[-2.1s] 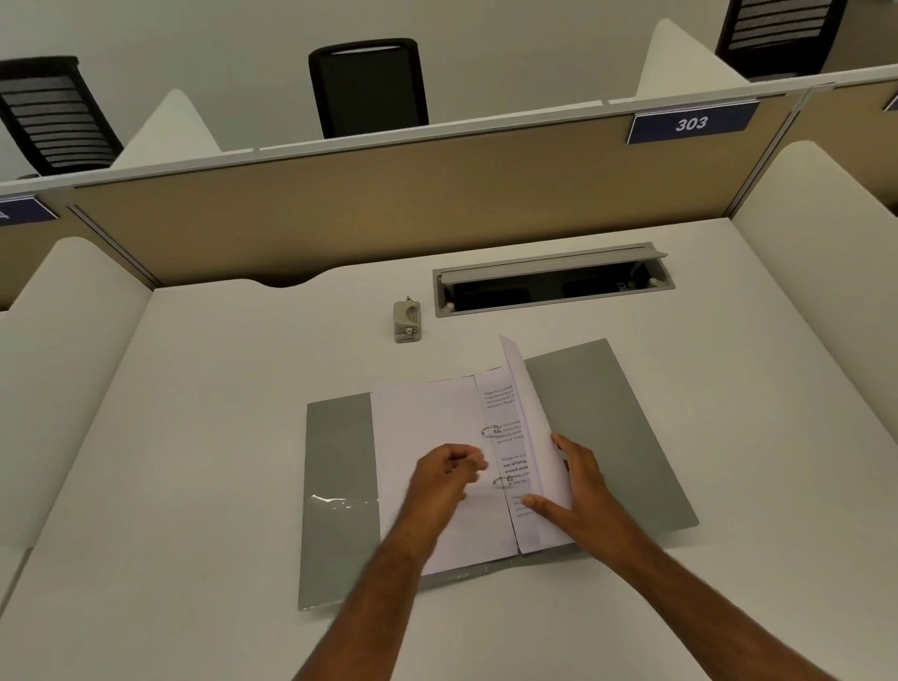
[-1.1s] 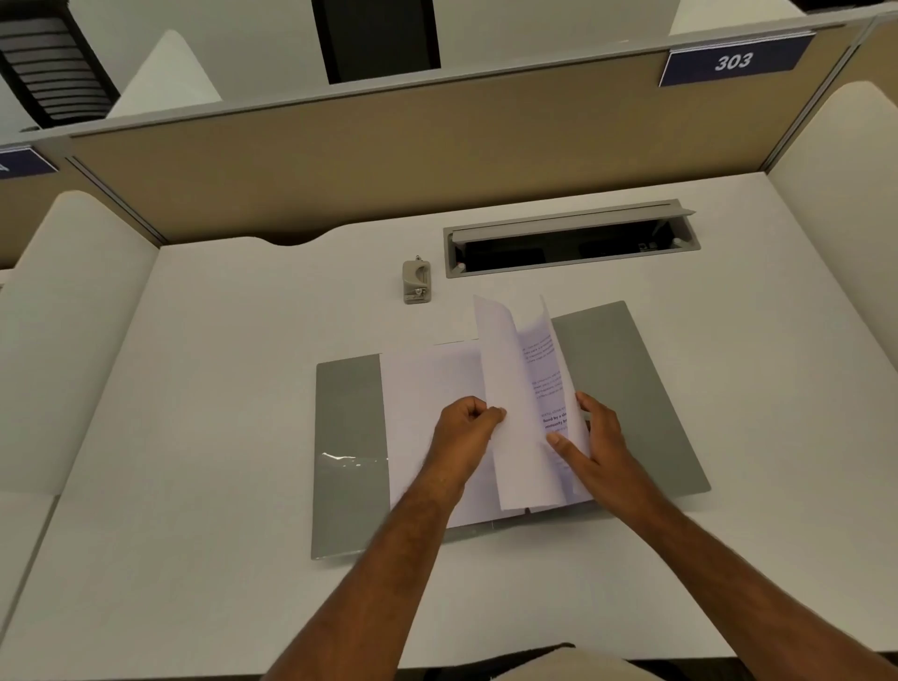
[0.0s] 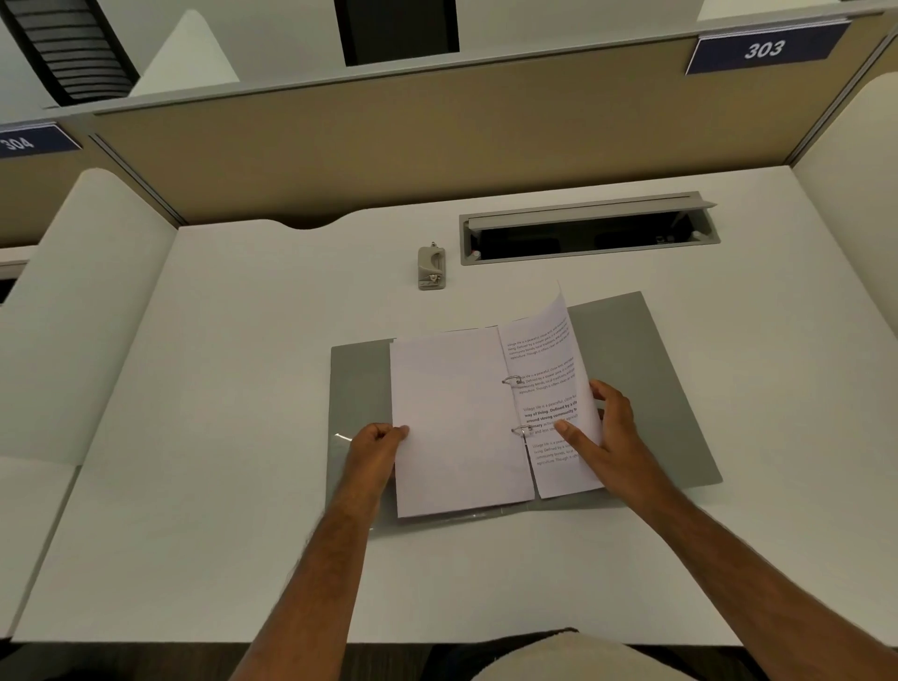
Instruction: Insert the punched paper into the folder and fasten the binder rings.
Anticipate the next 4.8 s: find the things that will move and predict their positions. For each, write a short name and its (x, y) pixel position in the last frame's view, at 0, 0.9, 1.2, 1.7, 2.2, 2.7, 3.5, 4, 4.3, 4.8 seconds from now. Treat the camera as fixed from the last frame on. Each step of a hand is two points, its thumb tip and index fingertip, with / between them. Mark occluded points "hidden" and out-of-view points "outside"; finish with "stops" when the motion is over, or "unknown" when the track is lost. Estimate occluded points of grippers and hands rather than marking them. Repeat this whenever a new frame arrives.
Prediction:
punched white printed paper sheets: (491, 414) (487, 409) (476, 412) (458, 416) (460, 409) (458, 404) (467, 393) (480, 389) (488, 388) (530, 387)
left hand: (404, 428)/(397, 436) (520, 401)/(515, 413) (451, 408)/(446, 421) (410, 433)/(404, 449) (426, 430)/(391, 422) (434, 418)/(395, 410) (459, 391)/(439, 404) (489, 389)/(463, 383) (496, 386)/(479, 380) (546, 392)/(522, 376)
right hand: (559, 426)/(585, 387) (533, 445)/(552, 396) (557, 415)/(561, 395) (527, 415)/(531, 408) (512, 429)/(517, 398) (503, 435)/(516, 395) (510, 425)/(514, 391) (538, 423)/(529, 398) (566, 407)/(561, 398) (563, 405)/(562, 400)

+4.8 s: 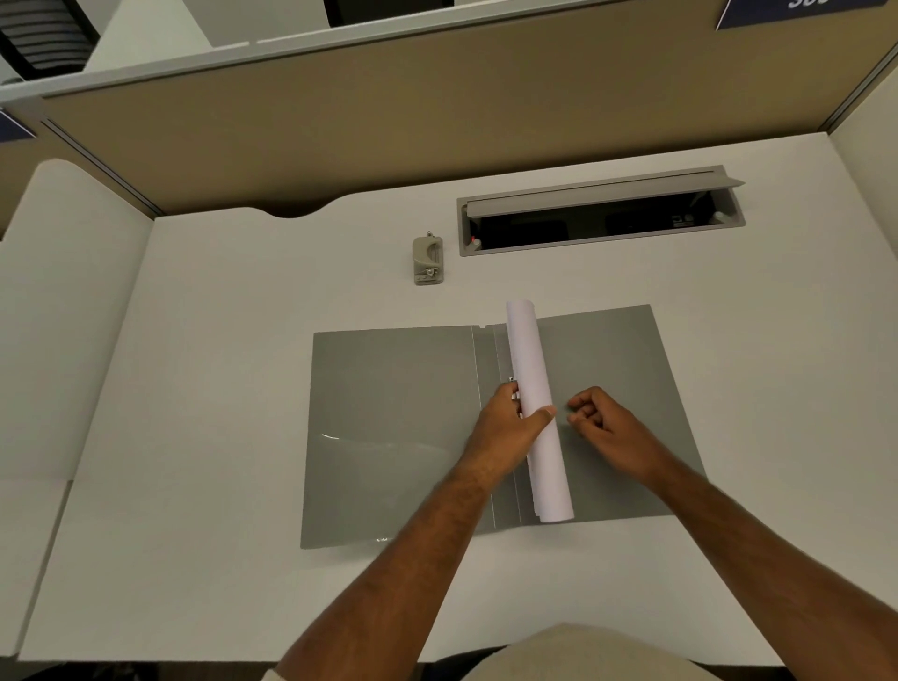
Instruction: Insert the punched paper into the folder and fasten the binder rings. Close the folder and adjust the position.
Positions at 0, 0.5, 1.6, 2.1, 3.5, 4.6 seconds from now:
grey ring binder folder: (501, 425) (501, 425) (508, 436) (509, 437) (545, 412) (560, 409)
punched white printed paper sheets: (537, 411) (563, 412) (594, 420) (594, 420) (594, 420) hidden
left hand: (554, 408)/(527, 386) (562, 420)/(538, 388) (380, 424)/(357, 405) (346, 430)/(317, 427) (500, 373)/(489, 334) (499, 408)/(468, 407)
right hand: (571, 415)/(571, 409) (595, 393)/(590, 399) (672, 405)/(696, 406) (668, 404)/(684, 399) (653, 376)/(620, 386) (617, 410)/(621, 395)

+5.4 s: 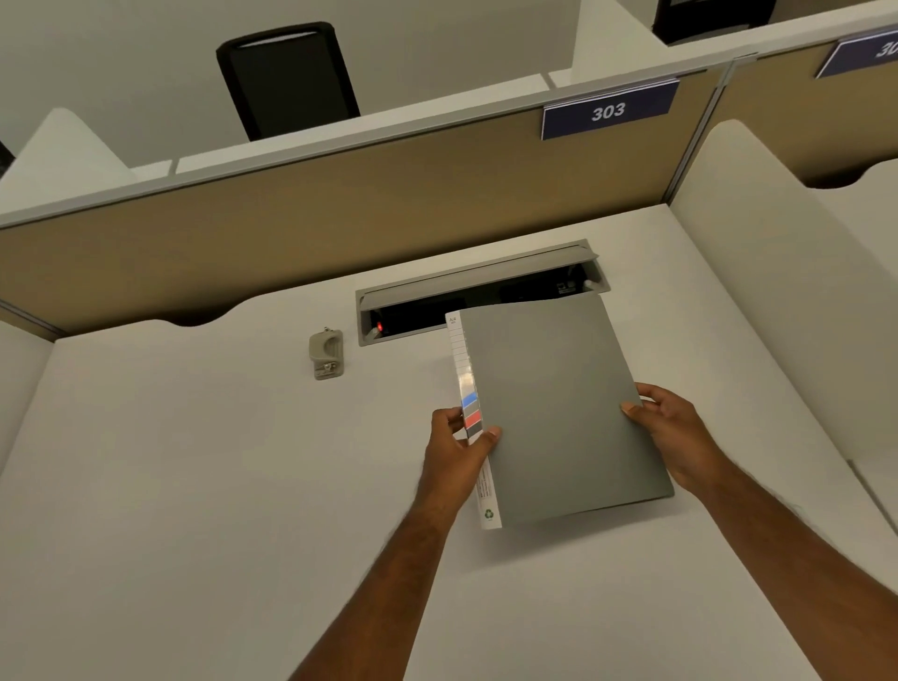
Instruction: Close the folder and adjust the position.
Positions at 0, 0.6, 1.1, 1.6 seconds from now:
grey ring binder folder: (554, 410) (608, 387) (611, 377) (608, 377)
left hand: (497, 424)/(471, 411) (556, 398)/(527, 390) (557, 390)/(528, 383) (554, 395)/(525, 383)
right hand: (625, 403)/(621, 387) (665, 375)/(661, 368) (669, 364)/(669, 353) (659, 371)/(679, 353)

